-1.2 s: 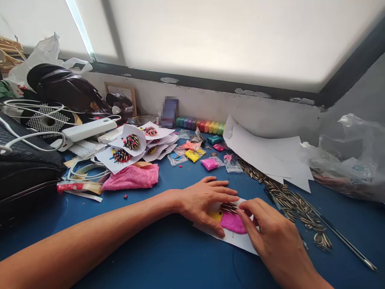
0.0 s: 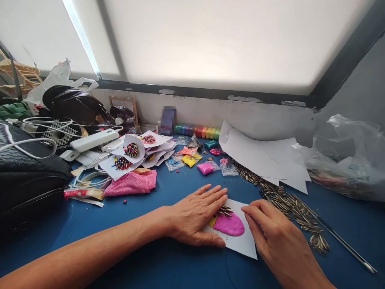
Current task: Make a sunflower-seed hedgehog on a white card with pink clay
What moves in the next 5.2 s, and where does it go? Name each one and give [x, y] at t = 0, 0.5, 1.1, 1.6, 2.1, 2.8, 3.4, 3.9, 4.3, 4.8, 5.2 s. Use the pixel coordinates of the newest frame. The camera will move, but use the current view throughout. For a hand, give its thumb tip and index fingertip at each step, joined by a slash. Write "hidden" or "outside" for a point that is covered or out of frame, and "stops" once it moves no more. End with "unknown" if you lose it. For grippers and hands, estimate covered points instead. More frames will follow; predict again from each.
striped sunflower seed: hidden hidden hidden hidden hidden [266, 212] [255, 218] [253, 212] [240, 211] [232, 211] [231, 211]
right hand: [248, 213]/[241, 214] [245, 214]/[240, 216] [267, 201]/[263, 199] [278, 199]/[275, 201] [275, 200]/[268, 199] [266, 215]/[267, 221] [257, 217]/[254, 221] [255, 213]/[255, 220] [243, 211]/[239, 213] [236, 212]/[232, 214] [236, 212]/[234, 217]

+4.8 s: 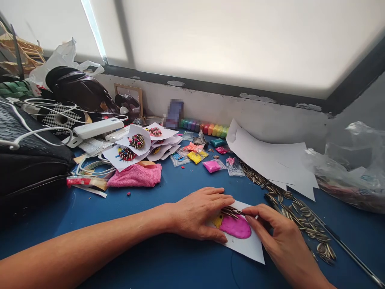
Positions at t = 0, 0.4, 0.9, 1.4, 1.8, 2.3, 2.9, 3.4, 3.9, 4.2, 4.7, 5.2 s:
striped sunflower seed: hidden hidden hidden hidden hidden hidden hidden hidden [262, 214] [254, 216] [243, 218] [242, 217]
right hand: [245, 215]/[240, 216] [245, 214]/[241, 219] [245, 215]/[240, 221] [246, 215]/[238, 216] [297, 206]/[290, 206] [283, 208]/[283, 213] [286, 202]/[279, 198] [291, 200]/[284, 202] [265, 213]/[261, 216] [262, 215]/[256, 219] [251, 220]/[245, 223] [249, 219]/[244, 223]

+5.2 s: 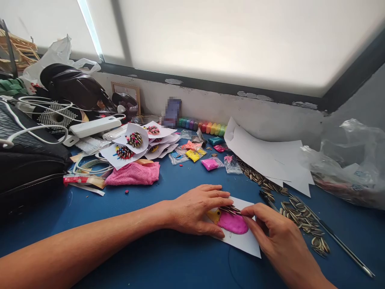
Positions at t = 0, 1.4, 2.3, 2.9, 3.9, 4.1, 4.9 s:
right hand: [246, 214]/[241, 219] [242, 212]/[240, 218] [284, 199]/[279, 199] [273, 193]/[267, 189] [287, 198]/[280, 197] [283, 191]/[275, 189] [275, 198]/[272, 201]

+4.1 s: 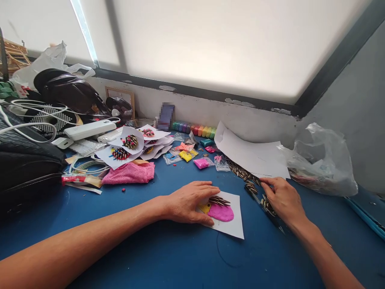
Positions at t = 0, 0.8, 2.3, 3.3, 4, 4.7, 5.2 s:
striped sunflower seed: hidden [253, 190] [214, 204] [213, 203] hidden hidden hidden
striped sunflower seed: hidden hidden hidden hidden hidden [255, 189] [242, 203]
right hand: [263, 184]/[257, 183] [255, 188]/[254, 192] [219, 204]/[215, 208] [218, 203]/[218, 210] [258, 192]/[256, 192] [258, 189]/[257, 193] [247, 199]/[248, 205]

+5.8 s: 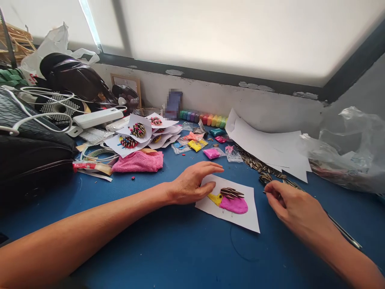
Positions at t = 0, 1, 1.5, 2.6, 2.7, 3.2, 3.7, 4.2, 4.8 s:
striped sunflower seed: [265, 191] [234, 196] [226, 197] [226, 197] [227, 197] hidden hidden hidden hidden
right hand: [268, 194]/[267, 198] [242, 198]/[234, 202] [231, 199]/[227, 203] [230, 196]/[227, 203] [231, 197]/[230, 203] [288, 183]/[284, 187] [274, 181]/[269, 183] [268, 178]/[268, 183] [268, 180]/[264, 181]

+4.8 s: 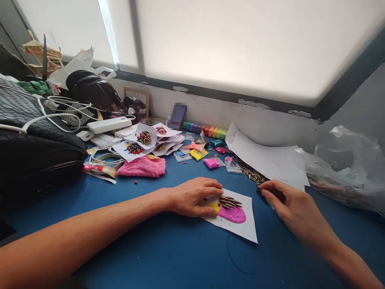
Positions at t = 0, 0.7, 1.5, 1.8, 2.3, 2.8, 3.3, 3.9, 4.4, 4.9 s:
striped sunflower seed: [259, 189] [226, 207] [221, 205] [221, 205] [221, 205] hidden hidden hidden hidden hidden
striped sunflower seed: hidden hidden hidden hidden hidden hidden hidden [273, 188] [261, 190] [247, 200]
right hand: [262, 189]/[259, 191] [232, 208]/[227, 212] [226, 207]/[222, 208] [224, 208]/[222, 210] [224, 207]/[223, 213] [283, 189]/[280, 193] [272, 194]/[271, 199] [274, 190]/[273, 193] [269, 191]/[261, 192] [252, 200]/[248, 205]

